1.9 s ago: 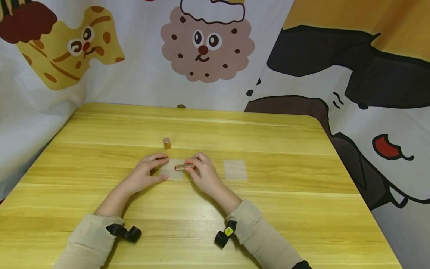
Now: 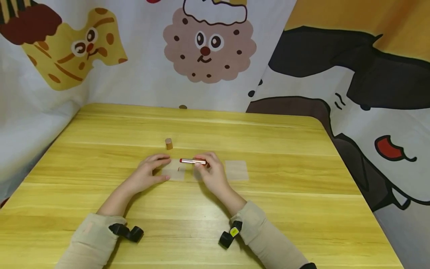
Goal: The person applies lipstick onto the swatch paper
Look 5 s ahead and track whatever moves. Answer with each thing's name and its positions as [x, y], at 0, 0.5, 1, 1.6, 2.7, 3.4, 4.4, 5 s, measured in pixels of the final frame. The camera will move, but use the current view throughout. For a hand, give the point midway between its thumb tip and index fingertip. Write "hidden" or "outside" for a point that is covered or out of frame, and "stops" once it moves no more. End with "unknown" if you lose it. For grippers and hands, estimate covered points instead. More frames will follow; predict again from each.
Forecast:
red lipstick in gold tube: [193, 161] [201, 160] [210, 160] [223, 162] [225, 164] [225, 164] [214, 163] [213, 164]
left hand: [170, 169] [170, 169] [171, 168] [180, 167] [200, 169] [199, 169] unknown
right hand: [195, 161] [204, 160] [213, 160] [226, 162] [228, 165] [228, 165] [216, 162] [214, 163]

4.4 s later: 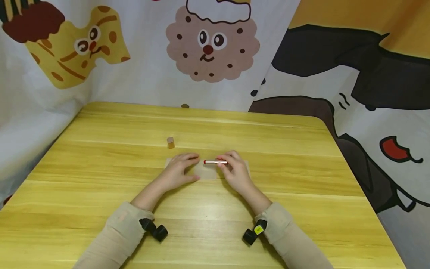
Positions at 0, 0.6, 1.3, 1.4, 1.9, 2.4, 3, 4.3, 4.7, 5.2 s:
red lipstick in gold tube: [216, 162] [215, 163] [215, 166] [215, 167] [216, 168] [218, 164] [224, 162] [257, 165] stops
right hand: [218, 162] [216, 163] [217, 164] [217, 164] [219, 165] [221, 161] [227, 160] [262, 163] stops

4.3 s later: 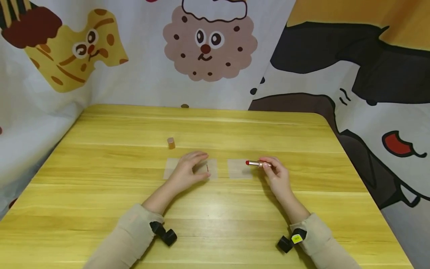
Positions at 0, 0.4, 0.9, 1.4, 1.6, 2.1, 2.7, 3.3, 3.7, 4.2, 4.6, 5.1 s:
red lipstick in gold tube: [258, 164] [260, 164] [260, 164] [259, 162] [258, 161] [255, 158] [250, 158] [250, 161] [250, 161] [250, 163] stops
left hand: [210, 165] [223, 168] [234, 170] stops
right hand: [263, 161] [266, 161] [265, 161] [265, 160] [264, 159] [259, 156] [255, 155] [253, 157] [253, 158] stops

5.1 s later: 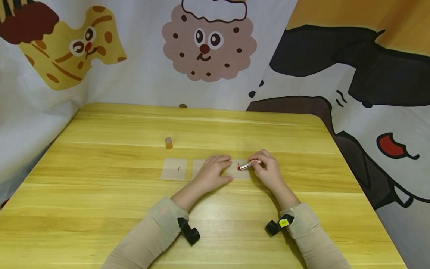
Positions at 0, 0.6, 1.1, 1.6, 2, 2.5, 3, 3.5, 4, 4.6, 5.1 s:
red lipstick in gold tube: [249, 165] [250, 161] [251, 158] [249, 154] [248, 155] [250, 153] [248, 154] [248, 153] [247, 153] [241, 156] [238, 158]

